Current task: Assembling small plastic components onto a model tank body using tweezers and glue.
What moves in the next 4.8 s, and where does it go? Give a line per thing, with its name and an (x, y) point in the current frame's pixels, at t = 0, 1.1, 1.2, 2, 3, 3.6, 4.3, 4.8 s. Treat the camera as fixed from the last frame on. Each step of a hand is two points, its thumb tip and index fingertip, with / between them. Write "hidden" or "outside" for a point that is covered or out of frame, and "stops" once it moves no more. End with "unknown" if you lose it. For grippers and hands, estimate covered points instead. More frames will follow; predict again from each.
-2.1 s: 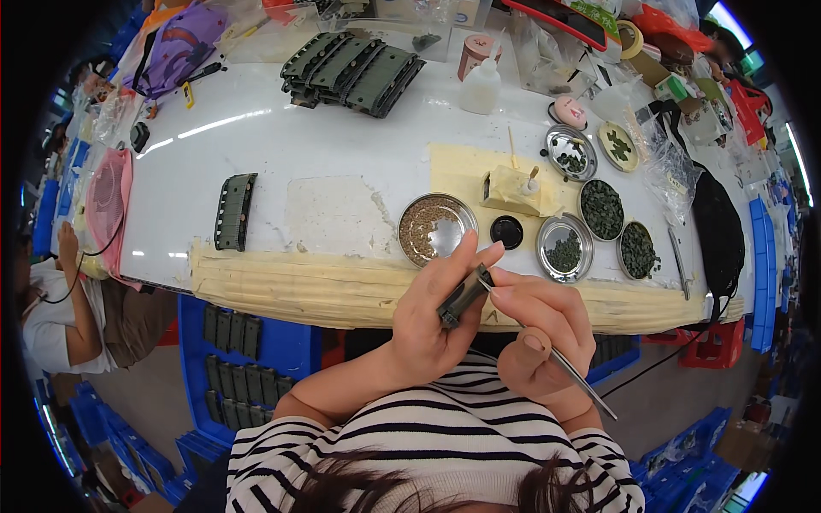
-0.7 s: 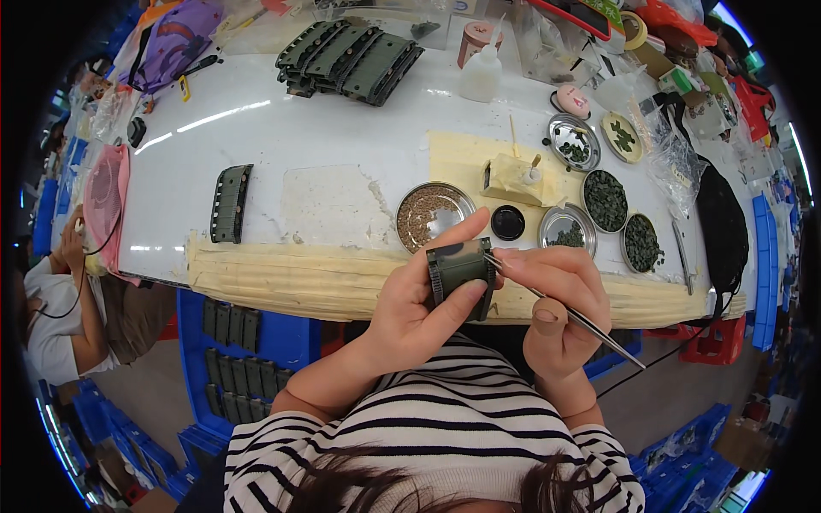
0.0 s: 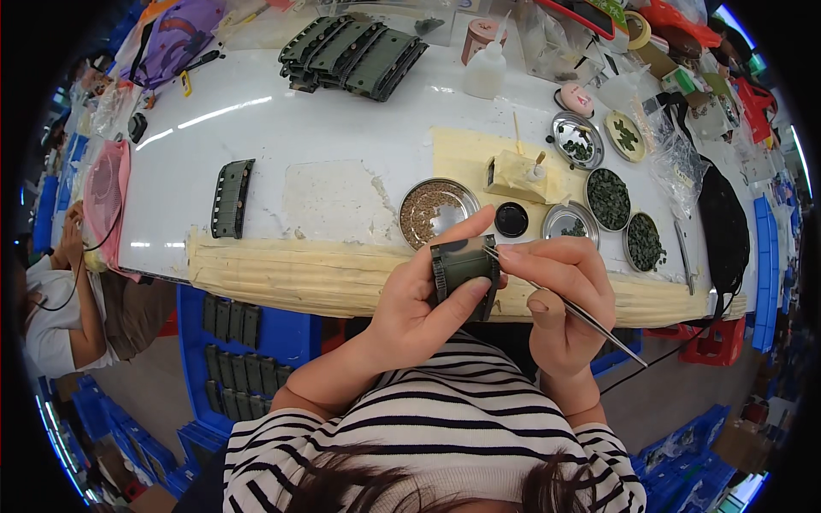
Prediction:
green camouflage model tank hull: (464, 274) (464, 276) (464, 276) (463, 277) (458, 276) (464, 284) (459, 253) (454, 221)
metal tweezers: (566, 307) (571, 301) (571, 301) (572, 301) (582, 298) (604, 292) (549, 324) (550, 343)
right hand: (512, 294)/(508, 255) (527, 289)/(512, 256) (527, 289)/(512, 256) (521, 285)/(512, 257) (560, 295)/(524, 258) (594, 295)/(547, 259) (478, 313)/(527, 297) (476, 340)/(533, 323)

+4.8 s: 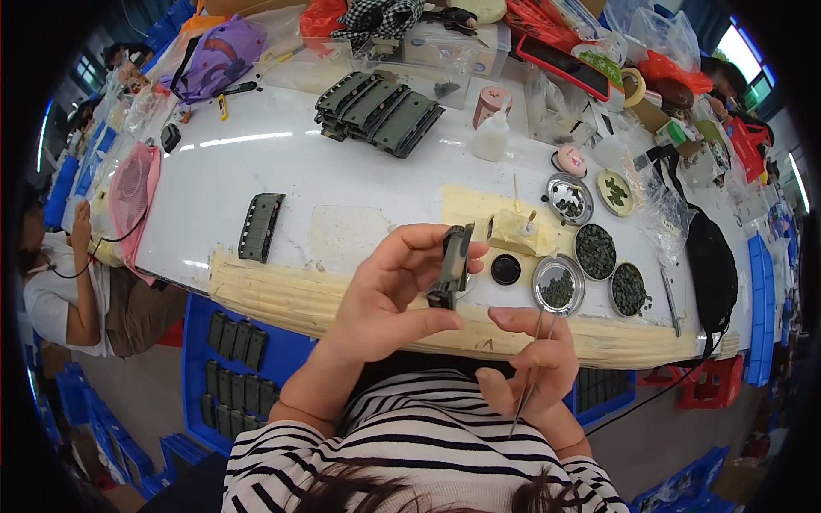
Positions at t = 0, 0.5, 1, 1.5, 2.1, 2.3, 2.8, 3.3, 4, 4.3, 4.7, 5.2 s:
green camouflage model tank hull: (452, 267) (411, 321) (414, 300) (415, 297) (420, 317) (426, 328) (425, 332) (422, 335) (430, 339) (424, 315) (422, 324) (426, 323)
metal tweezers: (531, 372) (531, 382) (531, 388) (529, 385) (535, 405) (526, 404) (526, 397) (524, 399) (527, 399) (547, 398) stops
left hand: (462, 324)/(449, 209) (375, 348)/(446, 297) (381, 340)/(450, 275) (384, 335)/(450, 269) (387, 354)/(453, 291) (396, 359)/(462, 306) (394, 363)/(455, 305) (395, 367)/(451, 308) (403, 372)/(450, 313) (399, 356)/(450, 291) (394, 358)/(460, 300) (398, 354)/(462, 298)
right hand: (466, 369)/(516, 355) (485, 404)/(519, 359) (486, 419)/(518, 362) (488, 427)/(515, 362) (475, 401)/(488, 365) (471, 391)/(479, 362) (476, 384)/(479, 357) (474, 383)/(479, 357) (482, 374)/(481, 358) (490, 383)/(496, 358) (490, 397)/(507, 364) (486, 393)/(498, 361)

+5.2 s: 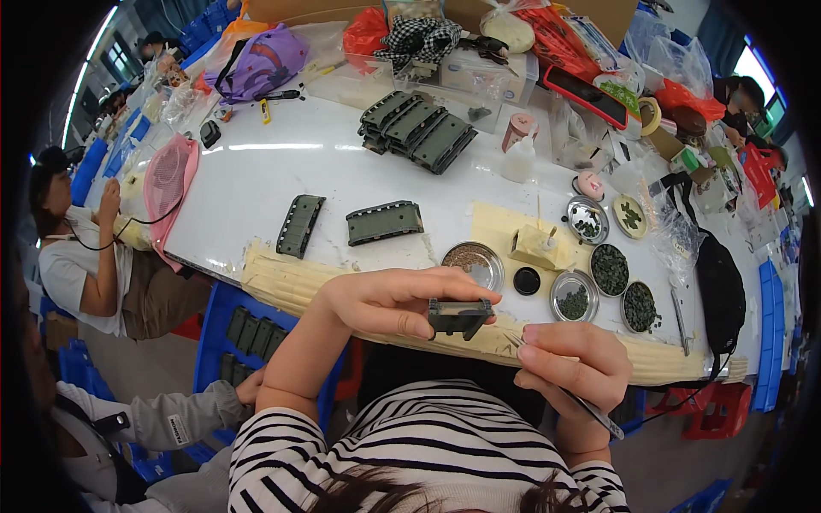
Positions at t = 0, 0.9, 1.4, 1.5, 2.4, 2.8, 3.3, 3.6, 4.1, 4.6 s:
green camouflage model tank hull: (459, 315) (492, 327) (496, 332) (496, 333) (471, 333) (470, 327) (475, 321) (471, 314) (477, 314) (480, 316)
metal tweezers: (566, 387) (597, 285) (583, 290) (583, 291) (580, 280) (667, 298) (640, 273) (628, 271) (631, 274) (650, 294)
thin glue applicator needle: (552, 233) (564, 230) (538, 276) (539, 276) (552, 233) stops
left hand: (432, 341)/(491, 297) (474, 304)/(515, 287) unknown
right hand: (509, 381)/(522, 350) (573, 237)/(585, 226) (538, 276)/(549, 268) (538, 277)/(549, 268) (559, 245)/(568, 221) (663, 263)/(655, 251) (632, 272)/(636, 263) (623, 271)/(626, 261) (630, 269)/(627, 257) (636, 269)/(634, 258)

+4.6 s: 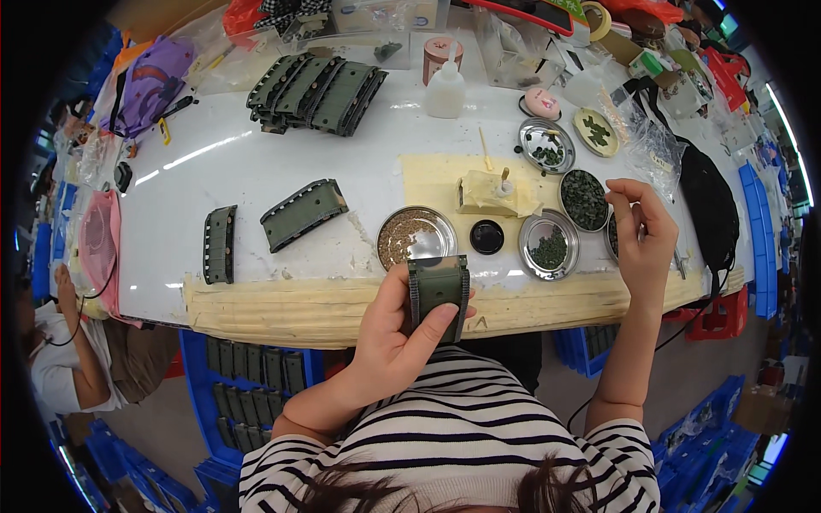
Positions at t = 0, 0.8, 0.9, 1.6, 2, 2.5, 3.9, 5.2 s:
green camouflage model tank hull: (437, 299) (431, 296) (428, 293) (431, 272) (455, 301) (455, 294) (464, 301) (442, 294)
metal tweezers: (639, 226) (578, 314) (564, 325) (506, 374) (509, 371) (516, 334) (517, 348) (673, 243)
tiny green plastic part: hidden (503, 273) (490, 283) hidden hidden (482, 259) hidden hidden
left hand: (446, 310)/(443, 269) (442, 310)/(442, 256) (449, 312)/(458, 280) (464, 291)/(457, 286) (460, 289)/(469, 304) (457, 316)/(414, 243) (456, 317)/(413, 236) (454, 297)/(422, 220)
right hand: (617, 197)/(614, 185) (508, 282)/(499, 256) (499, 291)/(491, 258) (485, 317)/(473, 281) (489, 321)/(482, 296) (499, 271)/(502, 255) (514, 302)/(504, 272) (672, 239)/(673, 240)

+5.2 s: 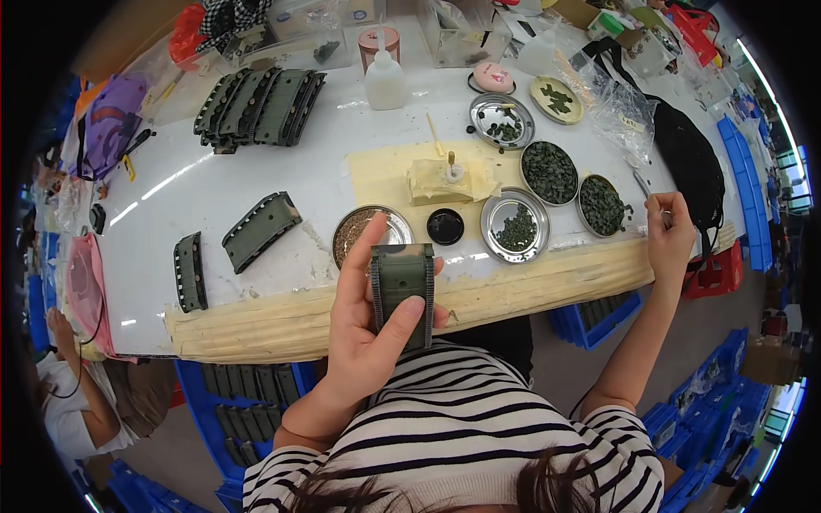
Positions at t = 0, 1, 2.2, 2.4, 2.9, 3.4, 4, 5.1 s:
green camouflage model tank hull: (403, 294) (418, 296) (432, 289) (435, 283) (436, 283) (440, 284) (434, 291) (396, 302)
metal tweezers: (654, 205) (515, 348) (471, 367) (477, 365) (475, 357) (500, 353) (556, 341) (500, 360)
left hand: (414, 295)/(373, 219) (431, 311)/(410, 242) (441, 321)/(419, 239) (436, 318)/(412, 237) (438, 313)/(408, 229) (446, 310)/(411, 229) (437, 313)/(410, 233) (346, 287)/(411, 263)
right hand: (653, 202)/(655, 203) (444, 292)/(434, 269) (441, 303)/(433, 269) (438, 304)/(430, 272) (459, 295)/(443, 265) (445, 295)/(447, 265) (475, 288)/(500, 248) (447, 300)/(426, 272)

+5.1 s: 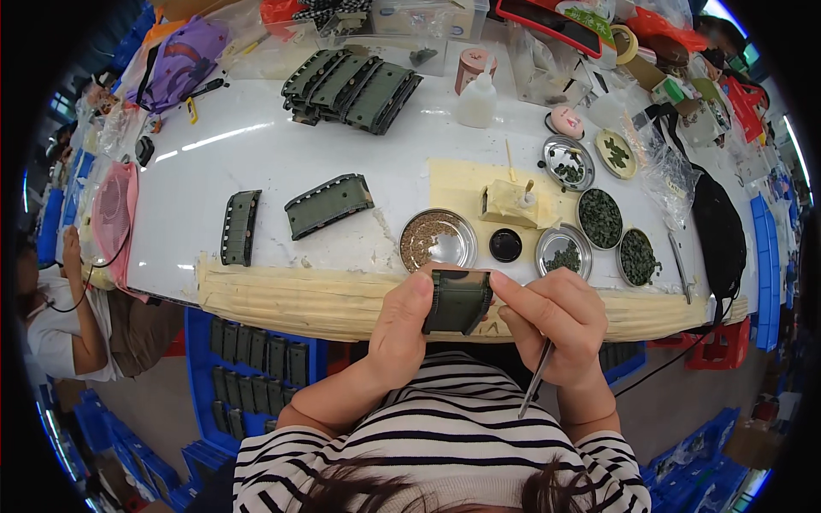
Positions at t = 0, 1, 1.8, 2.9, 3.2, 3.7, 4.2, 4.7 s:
green camouflage model tank hull: (457, 300) (451, 306) (458, 313) (461, 292) (463, 298) (465, 298) (449, 276) (450, 269)
metal tweezers: (539, 369) (619, 234) (603, 282) (610, 311) (589, 302) (585, 303) (594, 229) hidden
thin glue applicator needle: (529, 189) (556, 189) (510, 253) (535, 258) (523, 259) (521, 258) (552, 189) (529, 188)
left hand: (414, 276)/(473, 269) (423, 245)/(482, 259) (435, 251)/(490, 269) (463, 306)/(481, 252) (458, 306)/(482, 259) (455, 312)/(486, 257) (458, 289)/(465, 235) (461, 284)/(468, 249)
right hand: (500, 309)/(495, 277) (570, 192)/(575, 176) (540, 244)/(522, 236) (549, 244)/(547, 235) (522, 253)/(518, 246) (517, 254)/(519, 246) (561, 184)/(566, 179) (546, 195)/(553, 170)

